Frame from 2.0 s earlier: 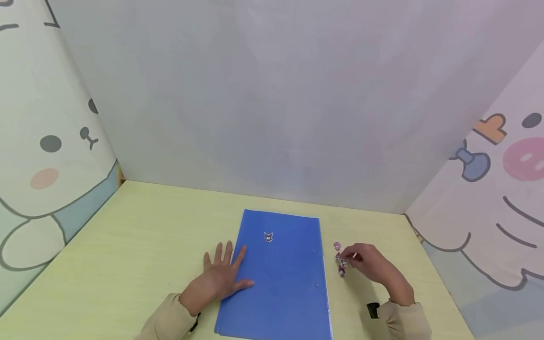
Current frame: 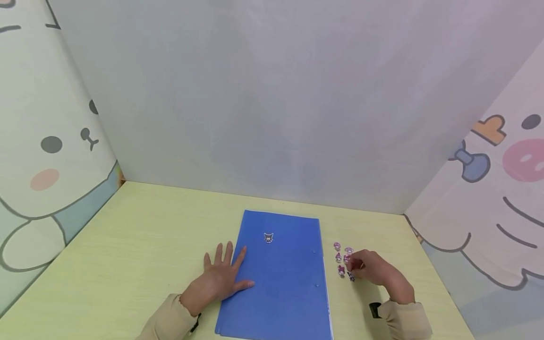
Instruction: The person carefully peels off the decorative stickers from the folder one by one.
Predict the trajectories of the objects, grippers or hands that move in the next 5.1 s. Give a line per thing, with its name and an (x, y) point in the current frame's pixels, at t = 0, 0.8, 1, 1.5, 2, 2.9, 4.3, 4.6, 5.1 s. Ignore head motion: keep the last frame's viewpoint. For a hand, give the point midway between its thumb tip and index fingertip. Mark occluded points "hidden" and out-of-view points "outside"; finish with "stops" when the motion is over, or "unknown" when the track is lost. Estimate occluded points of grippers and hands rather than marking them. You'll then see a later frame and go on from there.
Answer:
right hand: (354, 277) (353, 272) (347, 265) (335, 255) (328, 249) (312, 244) (291, 239) (284, 239) (275, 238)

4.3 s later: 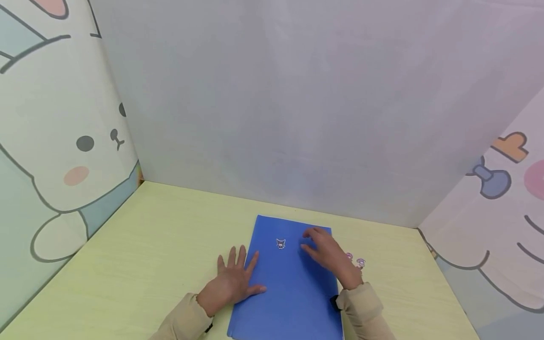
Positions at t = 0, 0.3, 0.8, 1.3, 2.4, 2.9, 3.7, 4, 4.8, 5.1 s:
right hand: (304, 246) (297, 245) (288, 244) (284, 248) (283, 252) (283, 250) stops

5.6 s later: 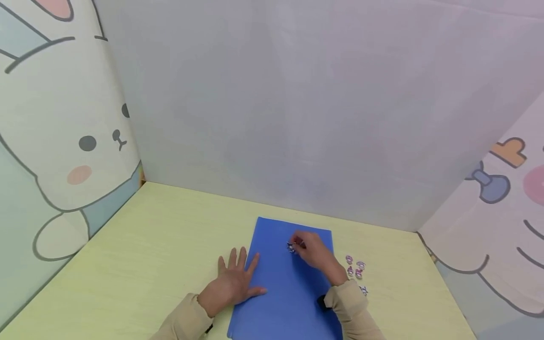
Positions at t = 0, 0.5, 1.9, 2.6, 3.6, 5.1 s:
dark-eared Kuromi sticker: (291, 247) (301, 251) (321, 262) (325, 264) (353, 271) (372, 282)
right hand: (293, 248) (302, 251) (323, 265) (328, 268) (355, 273) (376, 286)

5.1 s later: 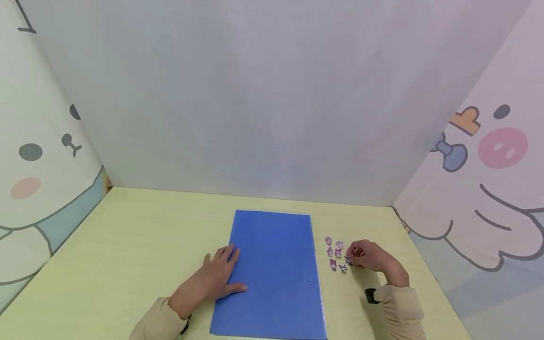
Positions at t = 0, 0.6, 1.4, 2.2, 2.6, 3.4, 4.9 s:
blue folder: (271, 270) (271, 270) (271, 270) (271, 270) (272, 271) (274, 266) (275, 255)
right hand: (353, 264) (352, 261) (346, 268) (319, 279) (317, 277) (316, 262) (296, 241)

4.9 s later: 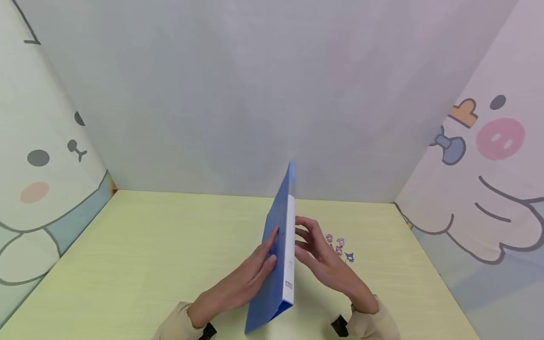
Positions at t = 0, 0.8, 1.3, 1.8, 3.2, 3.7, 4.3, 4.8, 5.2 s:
blue folder: (274, 251) (268, 250) (267, 255) (269, 261) (272, 270) stops
right hand: (294, 237) (269, 253) (264, 259) (257, 267) (255, 292) (259, 290) (284, 268) (293, 261) (300, 254)

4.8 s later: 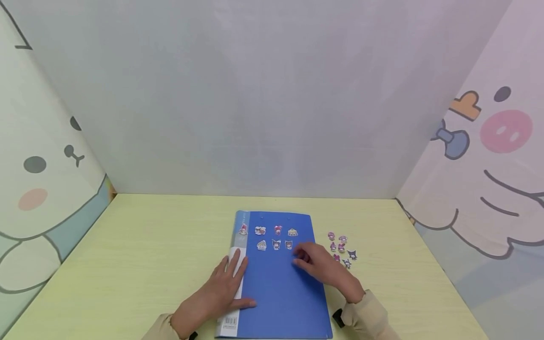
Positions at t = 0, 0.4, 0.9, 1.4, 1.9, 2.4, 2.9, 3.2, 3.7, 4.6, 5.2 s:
right hand: (295, 262) (302, 254) (304, 254) stops

